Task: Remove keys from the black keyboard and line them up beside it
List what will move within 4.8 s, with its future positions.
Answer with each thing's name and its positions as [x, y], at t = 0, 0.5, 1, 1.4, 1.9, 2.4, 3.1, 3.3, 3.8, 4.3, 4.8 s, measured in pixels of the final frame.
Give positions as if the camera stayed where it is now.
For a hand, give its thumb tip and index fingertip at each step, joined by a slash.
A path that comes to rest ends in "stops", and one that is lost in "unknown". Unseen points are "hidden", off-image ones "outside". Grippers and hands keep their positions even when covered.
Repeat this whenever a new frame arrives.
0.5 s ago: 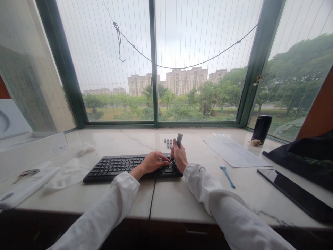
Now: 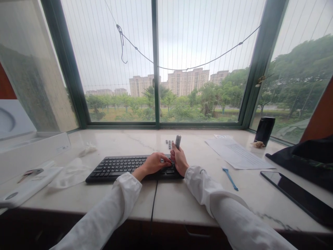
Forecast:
grey-handled prying tool: [177, 144] [171, 145] [171, 146] [171, 147] [174, 145] [173, 147] [172, 147] [176, 145] [183, 150] stops
small black keycap: hidden hidden hidden hidden hidden [162, 153] [164, 153] [161, 153] [164, 144] stops
left hand: [171, 164]/[171, 163] [171, 164]/[170, 163] [171, 165]/[170, 164] [171, 165]/[169, 164] [171, 164]/[170, 164] [164, 153]/[163, 153] [165, 154]/[165, 150] [163, 153]/[162, 151] [165, 145]/[164, 144] [167, 145]/[167, 144] [166, 144]/[167, 144]
right hand: [173, 142]/[174, 149] [165, 147]/[169, 152] [165, 150]/[169, 154] [165, 150]/[170, 154] [167, 147]/[172, 152] [168, 151]/[169, 153] [166, 152]/[167, 155] [173, 149]/[174, 152] [189, 154]/[189, 153] [188, 154]/[187, 153] [187, 154]/[186, 153]

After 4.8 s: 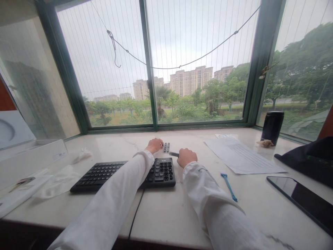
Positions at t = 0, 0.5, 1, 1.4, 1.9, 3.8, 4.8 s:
grey-handled prying tool: [175, 154] [175, 153] [184, 140] [171, 149] [172, 151] [165, 147] [171, 149]
left hand: [162, 147]/[162, 146] [162, 146]/[162, 144] [158, 165]/[158, 164] [160, 178]/[161, 173] [160, 177]/[161, 173] [155, 161]/[154, 160] [151, 160]/[151, 157]
right hand: [182, 158]/[181, 156] [179, 156]/[180, 155] [176, 137]/[177, 147] [162, 145]/[168, 156] [163, 148]/[166, 157] [157, 151]/[160, 156] [169, 152]/[172, 156]

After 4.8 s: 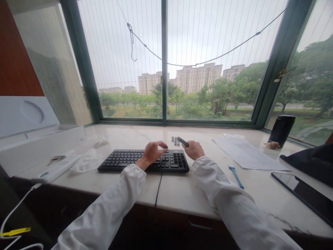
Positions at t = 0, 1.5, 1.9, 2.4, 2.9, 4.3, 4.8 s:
grey-handled prying tool: [184, 142] [186, 146] [186, 146] [186, 146] [186, 144] [190, 146] [180, 148]
small black keycap: [166, 149] hidden hidden hidden [172, 143] stops
left hand: [167, 150]/[167, 148] [173, 143]/[173, 141] [172, 143]/[172, 141] [172, 143]/[172, 141] [173, 140]/[172, 139] [175, 168]/[174, 165] [174, 168]/[173, 165]
right hand: [182, 145]/[184, 148] [190, 149]/[191, 149] [190, 149]/[191, 150] [190, 149]/[191, 150] [189, 147]/[191, 149] [182, 142]/[182, 150] [172, 146]/[174, 155]

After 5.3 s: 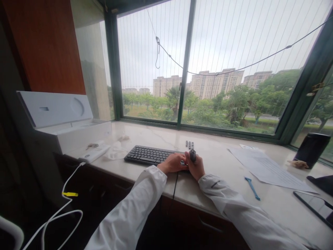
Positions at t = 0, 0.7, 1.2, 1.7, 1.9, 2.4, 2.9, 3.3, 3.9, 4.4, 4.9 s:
grey-handled prying tool: [193, 156] [193, 159] [193, 159] [197, 149] [194, 152] [194, 151] [202, 151] [200, 150] [200, 151] [201, 149] [221, 144]
small black keycap: hidden hidden hidden [186, 153] [185, 154] [183, 155] [185, 144] stops
left hand: [190, 168]/[188, 166] [190, 168]/[188, 166] [190, 167]/[188, 165] [186, 155]/[186, 154] [185, 154]/[186, 153] [186, 158]/[185, 154] [184, 146]/[183, 145] [185, 148]/[184, 146] [185, 147]/[184, 146] [186, 146]/[185, 144] [185, 151]/[185, 151]
right hand: [185, 154]/[188, 162] [185, 155]/[186, 162] [186, 156]/[188, 163] [192, 150]/[193, 154] [188, 153]/[190, 156] [188, 155]/[189, 157] [202, 153]/[204, 156] [201, 153]/[203, 156] [202, 153]/[203, 156] [201, 151]/[202, 155] [215, 140]/[209, 146]

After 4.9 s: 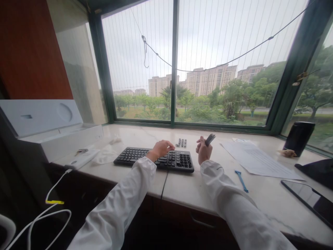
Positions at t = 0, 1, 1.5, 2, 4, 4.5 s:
grey-handled prying tool: [209, 140] [188, 139] [187, 139] [179, 140] [185, 136] [180, 141]
right hand: [203, 136]/[198, 142] [181, 136]/[182, 143] [180, 136]/[181, 143] [172, 139]/[173, 146] [178, 138]/[179, 143] [174, 145]/[176, 149]

